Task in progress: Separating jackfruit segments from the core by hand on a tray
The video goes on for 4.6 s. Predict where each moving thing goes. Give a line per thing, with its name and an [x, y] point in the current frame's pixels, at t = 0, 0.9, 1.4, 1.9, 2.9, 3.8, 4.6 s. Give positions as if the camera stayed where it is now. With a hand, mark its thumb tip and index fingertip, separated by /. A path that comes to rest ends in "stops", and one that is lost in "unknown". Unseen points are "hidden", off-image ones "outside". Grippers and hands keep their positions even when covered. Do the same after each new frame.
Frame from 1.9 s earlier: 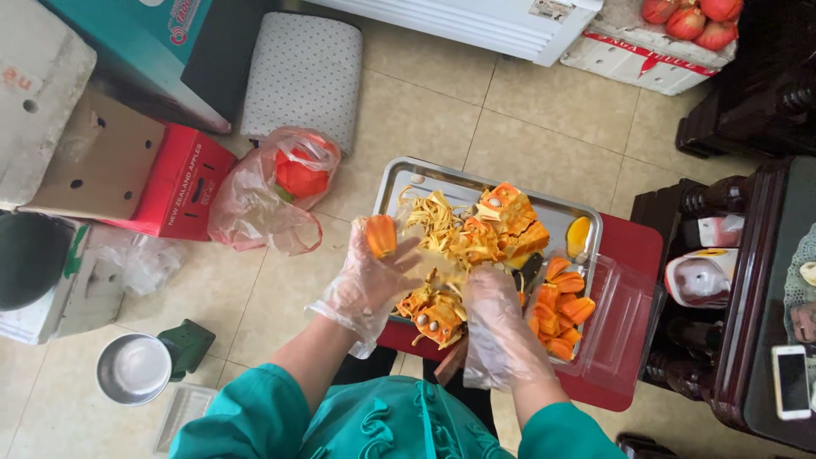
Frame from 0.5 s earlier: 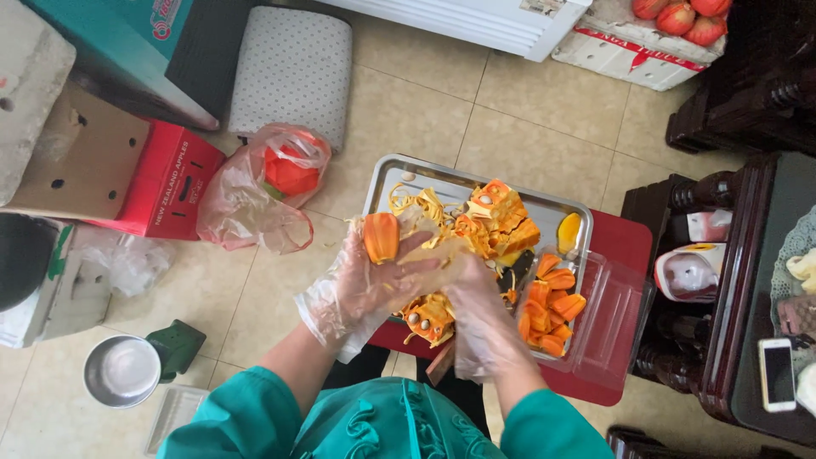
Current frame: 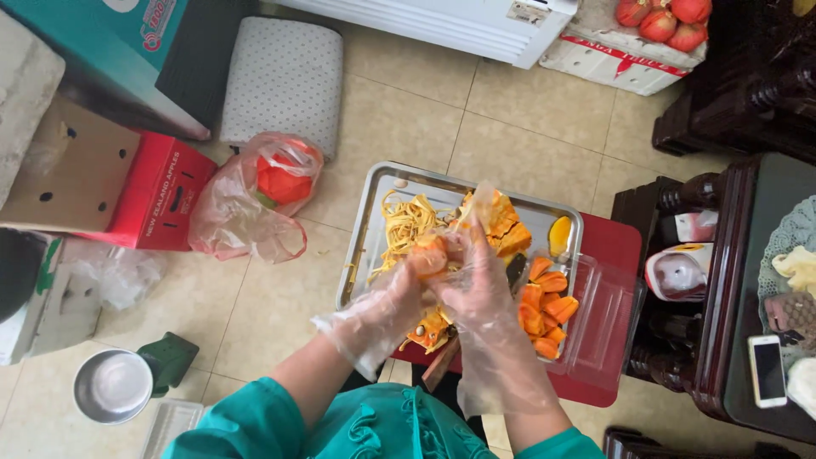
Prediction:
large orange jackfruit pod: [430, 255] [574, 299] hidden hidden hidden hidden hidden
jackfruit chunk with yellow fibres: hidden [457, 251] [457, 251] [457, 251] [457, 251] [457, 251] [379, 260]
left hand: [416, 246]/[457, 238] [422, 245]/[393, 201] [385, 226]/[394, 219] [373, 194]/[405, 192] [363, 231]/[383, 214] [349, 287]/[345, 285] [398, 284]/[370, 280]
right hand: [424, 283]/[470, 210] [572, 313]/[617, 284] [567, 249]/[552, 259] [469, 260]/[473, 241] [383, 305]/[386, 261] [404, 242]/[410, 262] [399, 281]/[411, 270]

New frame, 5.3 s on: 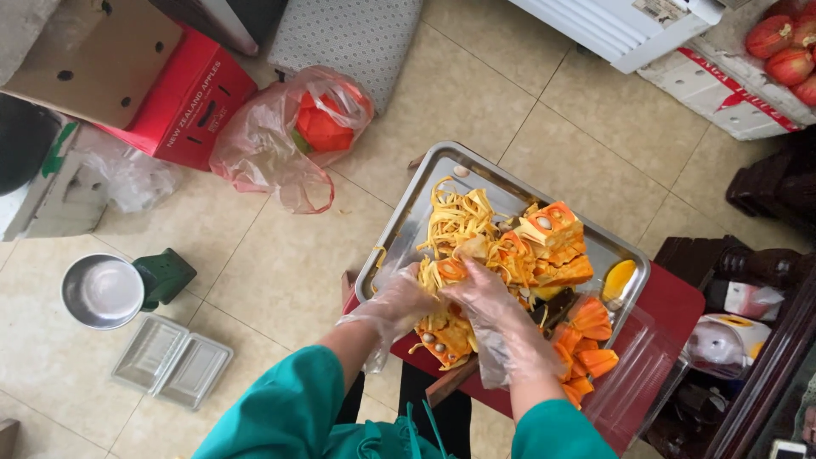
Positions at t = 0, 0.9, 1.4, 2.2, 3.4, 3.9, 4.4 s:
jackfruit chunk with yellow fibres: [444, 274] [448, 299] [460, 320] [523, 315] [478, 363] [462, 414] [451, 375]
small orange jackfruit pod: hidden hidden hidden hidden [559, 397] [590, 401] [625, 343]
left hand: [438, 317]/[424, 266] [461, 335]/[457, 304] [440, 303]/[428, 272] [488, 336]/[484, 279] [478, 300]/[488, 293] [460, 342]/[492, 334] [423, 317]/[463, 331]
right hand: [488, 294]/[441, 284] [456, 297]/[448, 281] [475, 299]/[488, 287] [535, 318]/[546, 307] [567, 433]/[597, 358] [605, 396]/[634, 347] [642, 345]/[639, 344]

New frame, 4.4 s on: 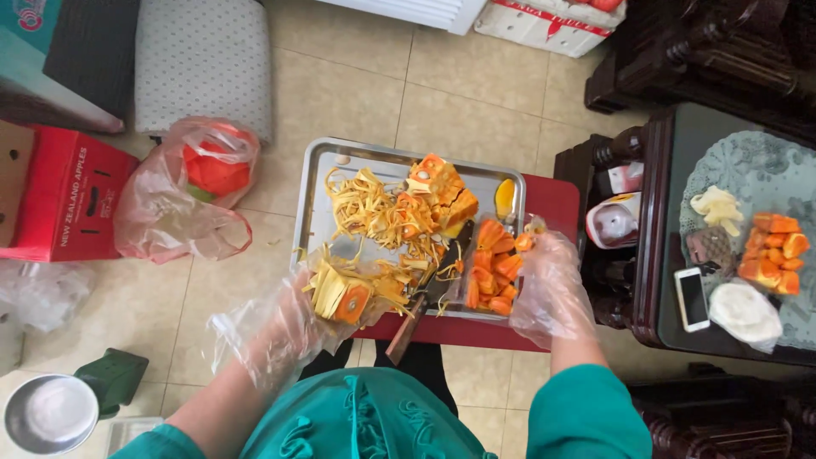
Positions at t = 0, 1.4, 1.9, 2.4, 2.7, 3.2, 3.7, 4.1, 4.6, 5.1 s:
jackfruit chunk with yellow fibres: [342, 292] [355, 248] [370, 253] [368, 246] [370, 253] [367, 256] [389, 251] [392, 256] [423, 243] [435, 230]
left hand: [322, 269]/[359, 267] [355, 279]/[356, 221] [339, 249]/[351, 228] [329, 225]/[365, 234] [340, 232]/[375, 245] [385, 257]/[363, 231] [353, 276]/[355, 231] [351, 269]/[376, 235] [373, 273]/[379, 252] [364, 252]/[339, 227]
right hand: [535, 238]/[534, 238] [364, 267]/[382, 247] [400, 230]/[397, 223] [415, 253]/[412, 226] [388, 259]/[391, 244] [388, 264]/[378, 244] [402, 270]/[406, 235] [416, 246]/[412, 236] [431, 241]/[451, 228] [430, 241]/[445, 214]

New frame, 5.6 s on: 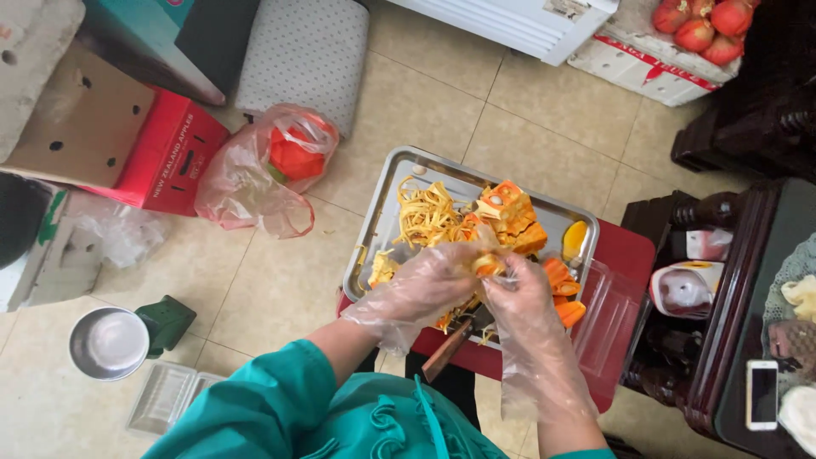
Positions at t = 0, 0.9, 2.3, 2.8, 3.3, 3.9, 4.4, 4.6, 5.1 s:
jackfruit chunk with yellow fibres: [486, 265] [474, 273] [443, 253] [463, 259] [461, 257] [464, 271] [452, 258] [452, 259] [459, 265]
left hand: [477, 289]/[501, 257] [457, 271]/[463, 278] [463, 283]/[470, 262] [475, 275]/[478, 263] [485, 274]/[486, 261] [465, 303]/[487, 281] [463, 286]/[465, 278] [463, 298]/[454, 292] [466, 298]/[464, 287]
right hand: [466, 279]/[476, 259] [469, 293]/[473, 274] [472, 299]/[494, 245] [472, 275]/[481, 263] [480, 276]/[482, 266] [502, 291]/[503, 251] [490, 297]/[483, 280] [490, 292]/[486, 284] [468, 296]/[480, 254]

